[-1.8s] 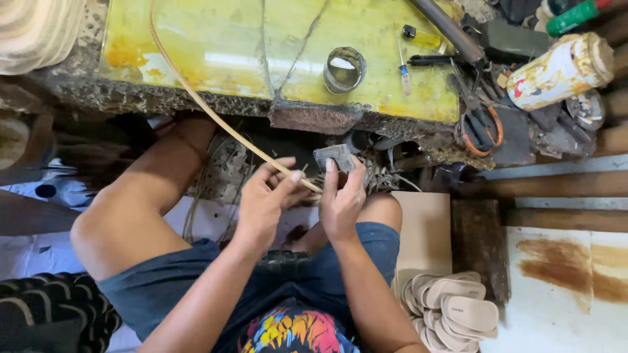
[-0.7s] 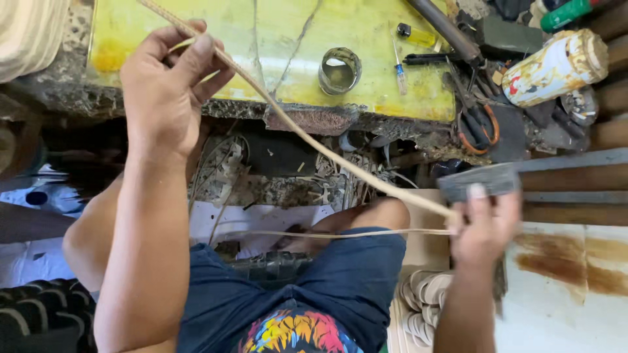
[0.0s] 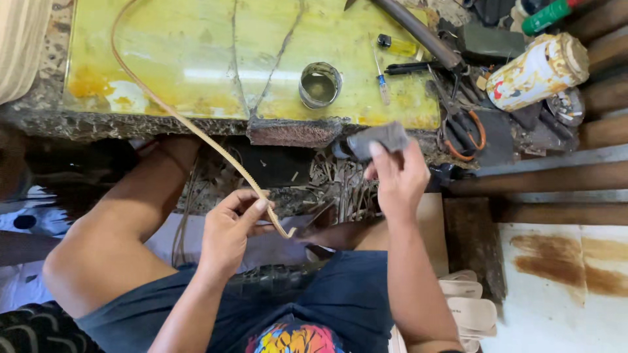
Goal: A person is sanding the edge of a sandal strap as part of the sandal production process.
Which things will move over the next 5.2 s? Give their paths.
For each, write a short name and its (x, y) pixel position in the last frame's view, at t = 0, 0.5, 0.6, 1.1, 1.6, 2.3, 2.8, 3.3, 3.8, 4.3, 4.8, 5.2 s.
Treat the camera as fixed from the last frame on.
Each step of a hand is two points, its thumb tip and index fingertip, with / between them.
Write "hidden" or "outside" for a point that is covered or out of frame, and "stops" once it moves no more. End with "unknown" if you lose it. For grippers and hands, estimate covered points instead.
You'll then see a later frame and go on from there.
long tan serrated strap: (182, 119) (179, 117) (180, 116) (180, 121) (182, 128) (190, 137) (207, 131) (231, 121) (206, 128) (215, 118) (197, 119) (188, 108)
grey rectangular block: (378, 141) (358, 50) (352, 68) (285, 174) (290, 185) (297, 207) (308, 220) (313, 174) (306, 191) (313, 199) (348, 94) (344, 51)
left hand: (262, 202)/(264, 198) (251, 193)/(250, 177) (252, 191)/(250, 176) (250, 193)/(248, 178) (246, 189)/(244, 175) (222, 169)/(219, 157) (223, 152)/(219, 139) (241, 138)/(240, 126) (259, 180)/(261, 174) (260, 185)/(260, 176) (260, 186)/(262, 182) (254, 184)/(256, 180)
right hand: (375, 144)/(381, 141) (357, 57)/(363, 55) (351, 75)/(363, 75) (284, 176)/(287, 168) (288, 187)/(291, 182) (296, 210)/(298, 203) (307, 224)/(310, 217) (310, 178)/(314, 171) (302, 195)/(308, 190) (320, 202)/(322, 201) (345, 106)/(352, 103) (340, 60)/(352, 61)

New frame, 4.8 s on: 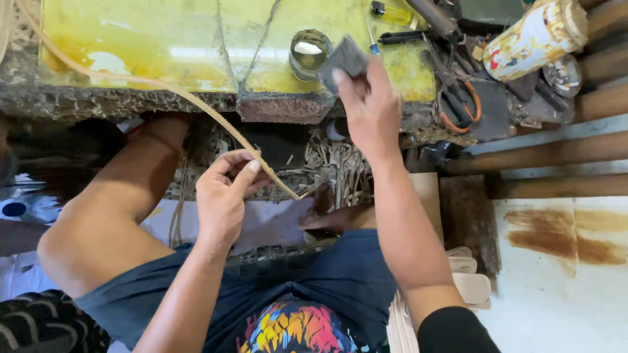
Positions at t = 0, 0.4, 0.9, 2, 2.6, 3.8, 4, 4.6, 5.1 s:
long tan serrated strap: (186, 94) (176, 83) (193, 78) (188, 71) (199, 56) (228, 99) (238, 83) (255, 67) (254, 41)
grey rectangular block: (342, 64) (336, 18) (303, 143) (312, 175) (323, 177) (288, 232) (292, 234) (292, 229) (354, 117)
left hand: (254, 163)/(256, 160) (248, 161)/(250, 158) (258, 151)/(257, 147) (242, 130)/(240, 126) (211, 75)/(207, 71) (206, 19)/(200, 14) (205, 118)/(209, 115) (254, 167)/(259, 159) (258, 172)/(258, 160)
right hand: (339, 76)/(346, 74) (333, 28)/(345, 29) (303, 148)/(305, 142) (311, 179)/(313, 174) (320, 183)/(322, 178) (292, 236)/(293, 230) (297, 238)/(296, 232) (295, 233)/(293, 220) (356, 124)/(360, 116)

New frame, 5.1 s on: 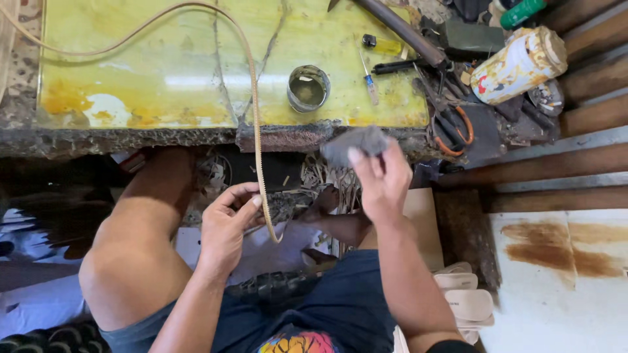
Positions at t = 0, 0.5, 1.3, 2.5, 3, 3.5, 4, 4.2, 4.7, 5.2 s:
long tan serrated strap: (252, 74) (252, 63) (252, 73) (254, 109) (262, 117) (264, 121) (266, 124) (262, 123) (256, 128) (260, 134)
grey rectangular block: (353, 145) (326, 60) (291, 145) (298, 197) (304, 197) (316, 196) (310, 200) (310, 204) (309, 210) (317, 213)
left hand: (259, 200)/(257, 187) (262, 201)/(260, 187) (267, 197)/(260, 175) (267, 195)/(259, 173) (267, 180)/(259, 159) (269, 165)/(260, 146) (269, 160)/(254, 138) (266, 159)/(251, 140) (259, 157)/(244, 140) (278, 205)/(275, 197)
right hand: (355, 152)/(359, 144) (326, 64)/(336, 69) (292, 147)/(292, 146) (297, 198)/(303, 196) (302, 200)/(306, 193) (319, 197)/(318, 191) (310, 202)/(312, 193) (313, 206)/(316, 194) (308, 212)/(309, 201) (316, 214)/(319, 206)

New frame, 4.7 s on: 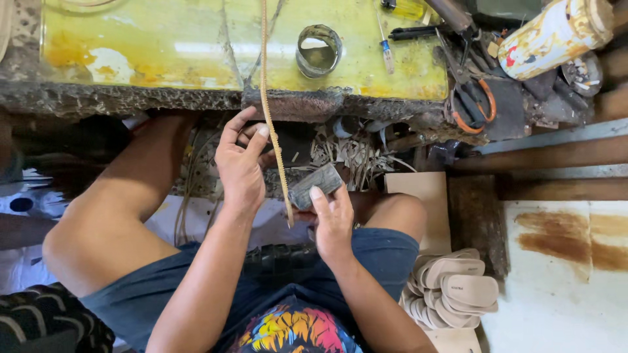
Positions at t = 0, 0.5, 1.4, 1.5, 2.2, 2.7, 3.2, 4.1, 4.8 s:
long tan serrated strap: (264, 98) (268, 104) (255, 66) (256, 67) (246, 60) (263, 52) (271, 70) (272, 79) (263, 82)
grey rectangular block: (315, 186) (323, 189) (308, 144) (314, 157) (360, 98) (351, 19) (308, 129) (307, 129) (304, 156)
left hand: (266, 129)/(251, 111) (283, 179)/(281, 172) (264, 131)/(266, 130) (267, 129)/(269, 130) (264, 148)/(264, 144) (257, 140)/(261, 134) (271, 142)/(271, 134) (273, 141)/(273, 135) (265, 137)/(262, 130)
right hand: (314, 188)/(316, 177) (323, 190)/(325, 183) (312, 146)/(314, 143) (314, 159)/(317, 158) (355, 101)/(357, 105) (347, 28)/(357, 29) (307, 130)/(310, 126) (309, 129)/(312, 126) (304, 157)/(305, 150)

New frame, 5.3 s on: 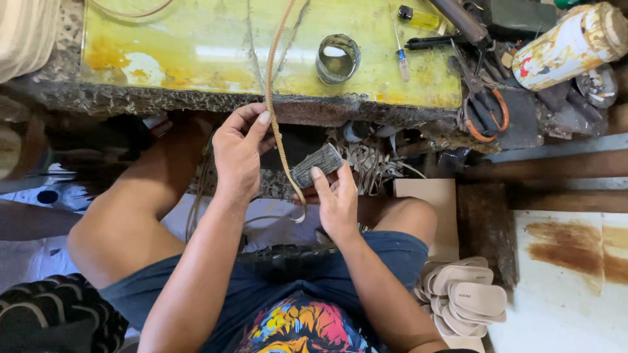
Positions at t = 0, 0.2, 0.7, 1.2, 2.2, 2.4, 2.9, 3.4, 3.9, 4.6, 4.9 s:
long tan serrated strap: (269, 93) (268, 104) (268, 87) (255, 102) (270, 96) (264, 97) (250, 45) (244, 53) (238, 60) (246, 132) (244, 140)
grey rectangular block: (316, 166) (318, 174) (338, 153) (331, 140) (316, 149) (320, 161) (340, 156) (347, 186) (356, 128) (270, 186) (290, 174)
left hand: (269, 114)/(267, 109) (265, 105)/(263, 100) (241, 33)/(243, 28) (223, 66)/(200, 39) (285, 159)/(288, 156) (278, 157)/(281, 154) outside unknown
right hand: (323, 171)/(324, 167) (320, 177)/(322, 175) (337, 156)/(340, 152) (332, 143)/(335, 139) (317, 153)/(321, 152) (318, 165)/(323, 161) (342, 162)/(337, 155) (350, 191)/(348, 189) (353, 138)/(358, 127) (278, 185)/(271, 184) (291, 176)/(284, 173)

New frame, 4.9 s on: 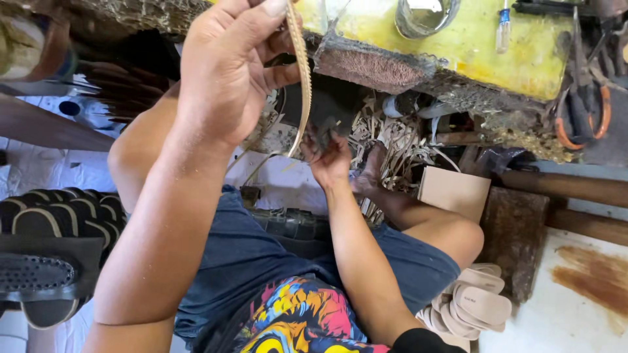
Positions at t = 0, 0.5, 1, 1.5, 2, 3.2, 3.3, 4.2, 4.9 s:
long tan serrated strap: (304, 74) (258, 86) (307, 104) (334, 114) outside outside outside outside outside
grey rectangular block: (327, 132) (257, 178) (437, 139) (508, 185) (480, 41) (401, 87) (390, 94) (382, 76) (385, 101)
left hand: (278, 8)/(289, 9) outside (286, 12)/(292, 2) (315, 22)/(324, 18) (315, 69)/(322, 60) (340, 80)/(342, 75) (339, 80)/(342, 76) (343, 85)/(345, 72) (344, 70)/(344, 58)
right hand: (327, 134)/(320, 129) (266, 166)/(245, 176) (447, 146)/(441, 150) (508, 195)/(501, 182) (480, 55)/(497, 56) (390, 88)/(399, 85) (381, 89)/(387, 86) (371, 74)/(380, 73) (377, 97)/(386, 91)

